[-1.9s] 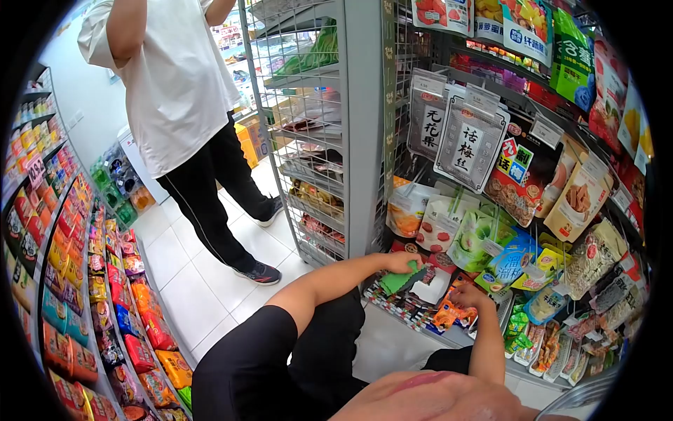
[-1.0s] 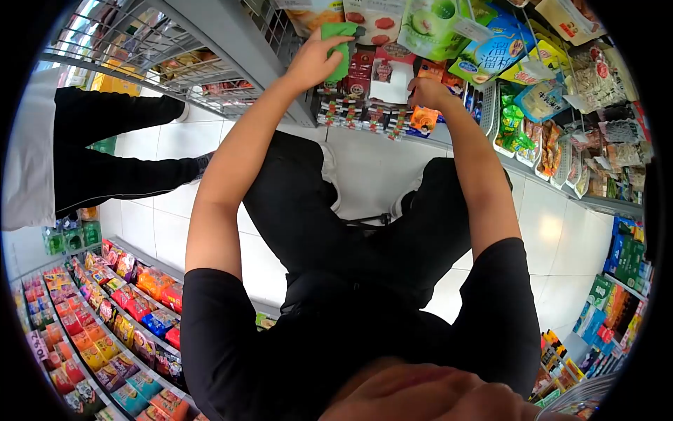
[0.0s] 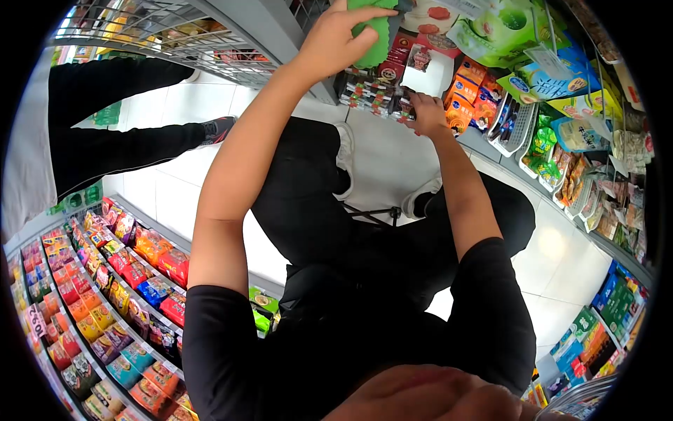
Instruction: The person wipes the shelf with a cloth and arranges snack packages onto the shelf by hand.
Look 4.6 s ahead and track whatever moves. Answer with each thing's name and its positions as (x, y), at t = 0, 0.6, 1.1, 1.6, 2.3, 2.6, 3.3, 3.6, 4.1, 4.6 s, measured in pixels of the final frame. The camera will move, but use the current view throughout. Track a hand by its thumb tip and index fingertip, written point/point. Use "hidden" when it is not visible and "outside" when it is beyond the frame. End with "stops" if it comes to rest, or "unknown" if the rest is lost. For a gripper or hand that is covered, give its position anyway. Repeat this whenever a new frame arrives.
green and grey cloth: (373, 34) (366, 39) (365, 40) stops

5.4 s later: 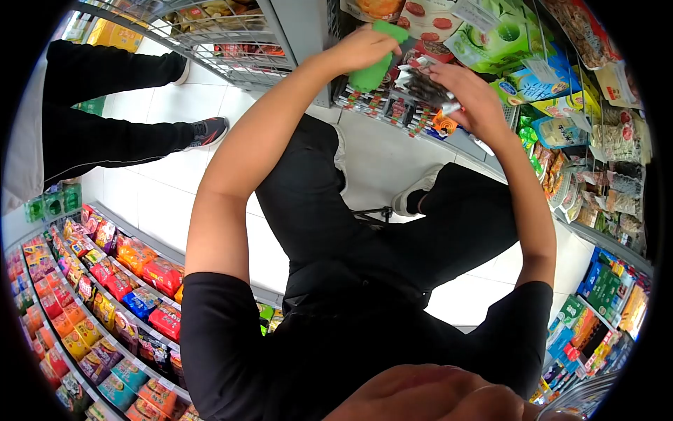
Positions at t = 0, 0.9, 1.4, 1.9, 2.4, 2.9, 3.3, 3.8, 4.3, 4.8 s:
green and grey cloth: (373, 63) (403, 111) (414, 103) (412, 107) (415, 96) (384, 82) (388, 100) (402, 101) (379, 69) (374, 65)
bunch of red and silver snack packets: (425, 86) (437, 86) (444, 75) (446, 75) (444, 67) (427, 69) (429, 84) (437, 84) (457, 84) (422, 69)
left hand: (397, 46)/(398, 50) (433, 65)/(436, 73) (440, 61)/(440, 67) (445, 60)/(444, 70) (438, 59)/(436, 64) (422, 77)/(409, 61) (427, 98)/(413, 84) (435, 92)/(424, 84) (403, 51)/(395, 58) (393, 51)/(391, 56)
right hand: (445, 104)/(435, 75) (461, 94)/(447, 79) (463, 89)/(449, 75) (465, 87)/(452, 73) (465, 88)/(451, 67) (474, 80)/(476, 50) (435, 100)/(434, 73) (444, 98)/(435, 85) (458, 86)/(456, 81) (421, 75)/(429, 71)

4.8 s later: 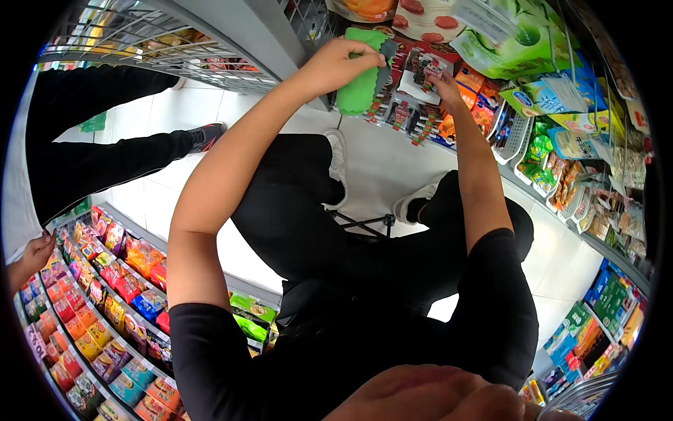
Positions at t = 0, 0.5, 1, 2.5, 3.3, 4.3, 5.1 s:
left hand: (381, 62)/(381, 67) (391, 66)/(393, 71) (388, 63)/(391, 69) (394, 68)/(394, 76) (389, 66)/(390, 73) stops
right hand: (426, 77)/(436, 71) (412, 71)/(417, 69) (408, 77)/(430, 68) (407, 78)/(417, 79) (415, 77)/(434, 76) (392, 131)/(402, 105) (393, 131)/(400, 108)

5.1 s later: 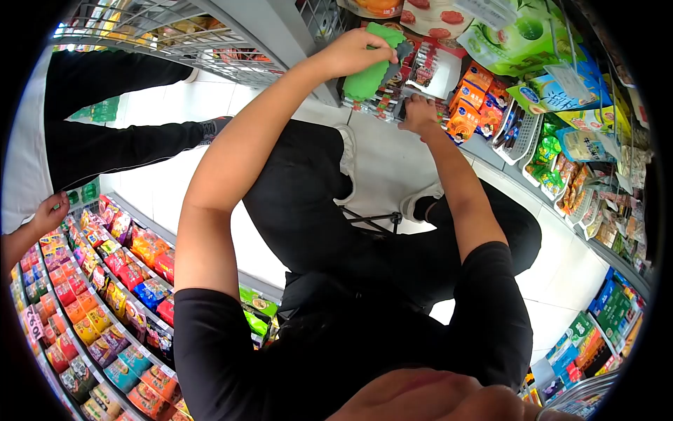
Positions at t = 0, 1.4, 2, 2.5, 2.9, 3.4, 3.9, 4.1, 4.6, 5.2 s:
green and grey cloth: (371, 71) (390, 99) (384, 90) (381, 85) (366, 71) (368, 69) stops
small bunch of red and silver snack packets: (405, 106) (423, 94) (419, 82) (418, 72) (448, 72) (431, 74) (427, 78) stops
left hand: (394, 55)/(394, 61) (424, 65)/(415, 84) (404, 63)/(403, 73) (400, 65)/(399, 72) (382, 56)/(386, 54) (383, 59)/(389, 56) (386, 59)/(391, 54) (384, 59)/(389, 54) (382, 56)/(388, 51) (388, 61)/(395, 57)
right hand: (402, 127)/(409, 104) (414, 95)/(426, 75) (415, 94)/(438, 75) (422, 72)/(424, 65) (448, 73)/(452, 70) (429, 78)/(434, 78) (427, 79)/(436, 74) (431, 76)/(439, 74) (437, 91)/(441, 84) (430, 149)/(439, 105)

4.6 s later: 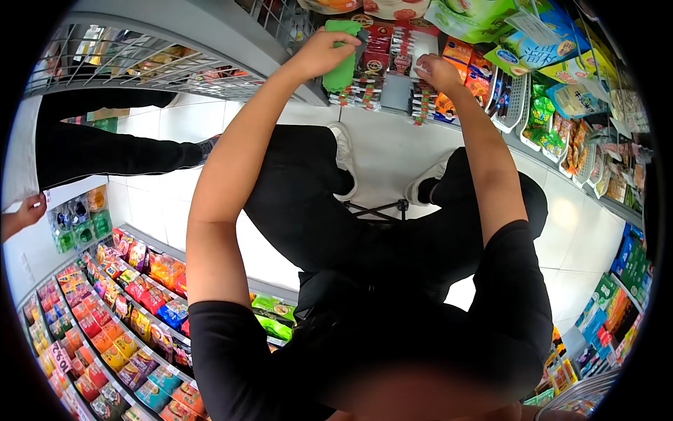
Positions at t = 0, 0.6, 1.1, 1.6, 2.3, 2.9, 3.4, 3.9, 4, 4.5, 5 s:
green and grey cloth: (341, 61) (344, 62) (342, 62) (344, 65) (342, 63) (342, 64) (336, 80) (379, 121) (383, 129) (404, 98) (401, 39)
bunch of red and silver snack packets: (423, 105) (423, 105) (423, 105) (423, 105) (423, 105) (419, 99) (428, 83) (404, 97) (405, 99) (419, 64) (412, 76)
left hand: (351, 48)/(357, 42) (357, 51)/(364, 46) (351, 47)/(358, 43) (355, 51)/(363, 48) (352, 48)/(359, 46) (354, 50)/(361, 46) (357, 58)/(356, 62) (399, 41)/(409, 59) (413, 51)/(419, 63) (419, 53)/(420, 56) (406, 88)/(401, 58)
right hand: (417, 71)/(420, 64) (422, 130)/(421, 86) (426, 119)/(426, 86) (430, 115)/(424, 85) (430, 110)/(422, 79) (423, 96)/(423, 81) (442, 93)/(425, 71) (438, 101)/(417, 93) (436, 99)/(417, 93) (444, 85)/(425, 63) (431, 84)/(419, 46)

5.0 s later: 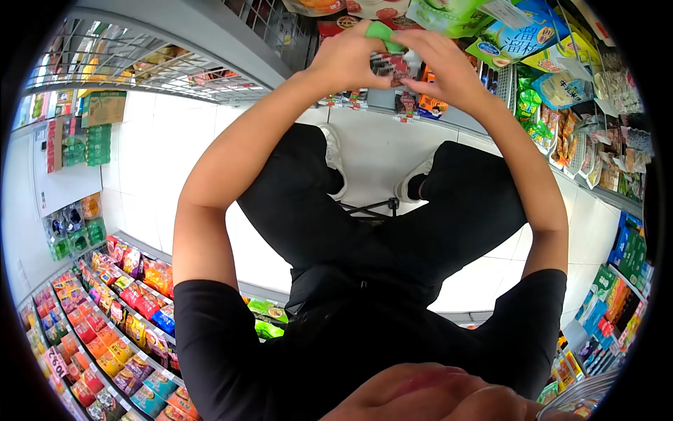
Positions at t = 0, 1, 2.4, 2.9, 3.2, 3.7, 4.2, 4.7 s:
green and grey cloth: (382, 35) (386, 32) (338, 80) stops
bunch of red and silver snack packets: (391, 66) (403, 67) (421, 48) (412, 39) stops
left hand: (388, 80)/(382, 53) (393, 83)/(392, 50) (356, 94)/(348, 83) (353, 86)/(346, 80) stops
right hand: (411, 75)/(397, 39) (411, 80)/(412, 55) (423, 59)/(425, 36) (410, 44)/(416, 30) (405, 40)/(412, 23) (411, 42)/(418, 25) (408, 45)/(416, 35) (408, 43)/(412, 35)

